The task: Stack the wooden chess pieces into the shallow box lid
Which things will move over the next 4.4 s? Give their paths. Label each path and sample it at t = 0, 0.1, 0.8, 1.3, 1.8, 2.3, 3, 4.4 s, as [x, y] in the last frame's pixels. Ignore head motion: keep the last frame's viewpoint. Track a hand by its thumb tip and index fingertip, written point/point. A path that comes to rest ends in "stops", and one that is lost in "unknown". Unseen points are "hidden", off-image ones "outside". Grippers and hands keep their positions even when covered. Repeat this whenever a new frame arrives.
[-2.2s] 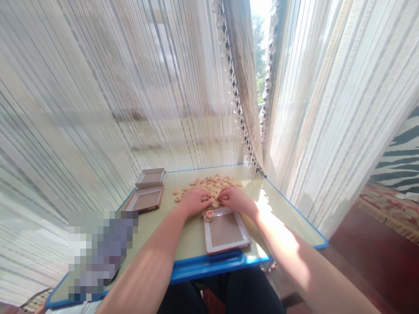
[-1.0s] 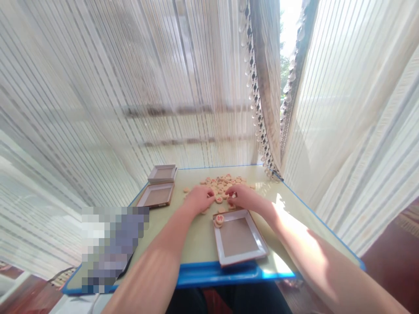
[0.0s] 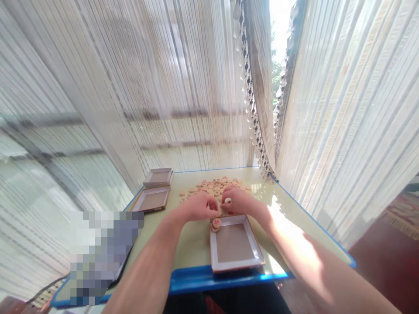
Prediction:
round wooden chess piece with red character: [216, 223] [216, 223] [217, 231] [217, 231] [217, 233] [217, 233] [217, 231] [215, 224]
left hand: [215, 214]/[216, 214] [218, 226]/[219, 223] [217, 210]/[217, 210] [216, 237]/[217, 231] [209, 208]/[206, 209] [213, 209]/[212, 210] [212, 209]/[213, 210] [212, 212]/[212, 216]
right hand: [221, 205]/[222, 206] [223, 205]/[223, 206] [224, 204]/[222, 204] [224, 200]/[220, 193] [222, 230]/[222, 225] [221, 232]/[221, 227] [221, 236]/[221, 234] [217, 227]/[222, 226]

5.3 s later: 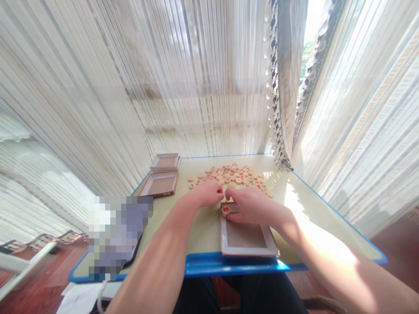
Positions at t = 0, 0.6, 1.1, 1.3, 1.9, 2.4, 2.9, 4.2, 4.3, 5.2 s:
left hand: [221, 197]/[221, 202] [216, 201]/[215, 204] [210, 201]/[213, 194] [213, 194]/[213, 192] [210, 187]/[217, 185] [217, 183]/[216, 186] [218, 181]/[215, 186] [223, 183]/[225, 184] [222, 183]/[223, 187] [219, 179]/[220, 181]
right hand: [228, 211]/[227, 200] [228, 216]/[228, 200] [233, 195]/[231, 197] [229, 197]/[229, 198] [230, 196]/[231, 194] [237, 193]/[233, 191] [235, 185]/[237, 187] [237, 181]/[232, 181] [237, 180]/[235, 184] [244, 176]/[238, 174]

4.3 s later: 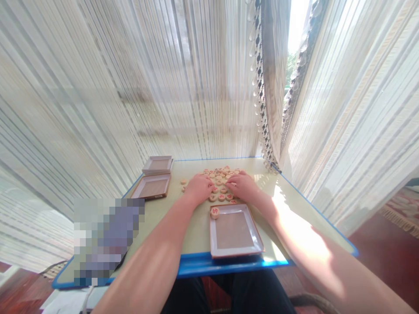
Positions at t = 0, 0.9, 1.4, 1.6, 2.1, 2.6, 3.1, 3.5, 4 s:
left hand: [214, 186]/[215, 190] [211, 182]/[212, 184] [209, 182]/[209, 184] [211, 182]/[209, 185] [210, 181]/[207, 187] [212, 181]/[207, 187] [203, 184]/[207, 184] [208, 184]/[207, 191] [203, 181]/[206, 183]
right hand: [229, 183]/[226, 187] [236, 179]/[229, 177] [231, 186]/[230, 187] [229, 186]/[228, 183] [234, 185]/[226, 184] [239, 178]/[233, 175] [244, 183]/[236, 178] [245, 170]/[236, 169] [238, 183]/[235, 184]

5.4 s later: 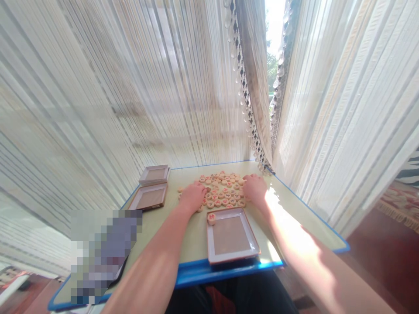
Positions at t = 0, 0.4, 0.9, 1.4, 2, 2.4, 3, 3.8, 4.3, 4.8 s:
left hand: [205, 189]/[205, 194] [203, 189]/[205, 189] [207, 190]/[208, 190] [204, 192]/[208, 189] [203, 194]/[209, 196] [193, 185]/[199, 178] [184, 188]/[192, 180] [186, 189]/[189, 186] [186, 190]/[192, 183] [196, 192]/[202, 190]
right hand: [246, 184]/[242, 183] [247, 184]/[242, 180] [243, 185]/[239, 183] [246, 186]/[239, 182] [251, 190]/[250, 191] unknown

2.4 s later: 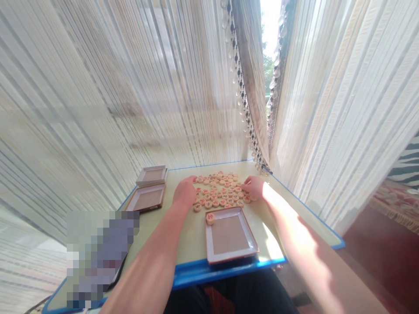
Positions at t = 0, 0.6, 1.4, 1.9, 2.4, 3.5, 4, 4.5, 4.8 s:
left hand: [191, 186]/[197, 179] [183, 188]/[191, 181] [185, 190]/[188, 187] [185, 191]/[190, 184] [195, 192]/[201, 190] [187, 200]/[188, 194] [184, 213]/[187, 207] unknown

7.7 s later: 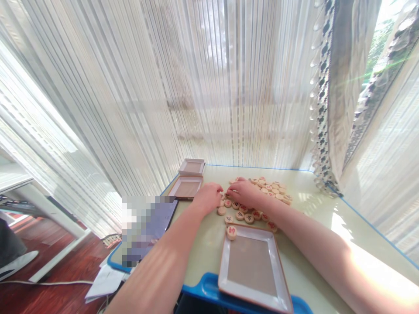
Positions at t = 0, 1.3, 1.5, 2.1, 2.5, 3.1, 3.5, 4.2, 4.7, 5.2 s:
left hand: [219, 193]/[223, 193] [211, 204]/[214, 205] [208, 211]/[210, 209] [208, 208]/[210, 207] [210, 206]/[211, 205] [220, 193]/[218, 196] [242, 177]/[242, 179] [225, 180]/[228, 177] [228, 181]/[228, 180] [226, 184]/[228, 182]
right hand: [227, 193]/[228, 195] [226, 204]/[225, 204] [221, 216]/[219, 211] [221, 211]/[224, 214] [229, 199]/[224, 198] [256, 176]/[256, 172] [253, 180]/[249, 179] [243, 186]/[243, 184] [248, 181]/[244, 179] [252, 180]/[246, 180]

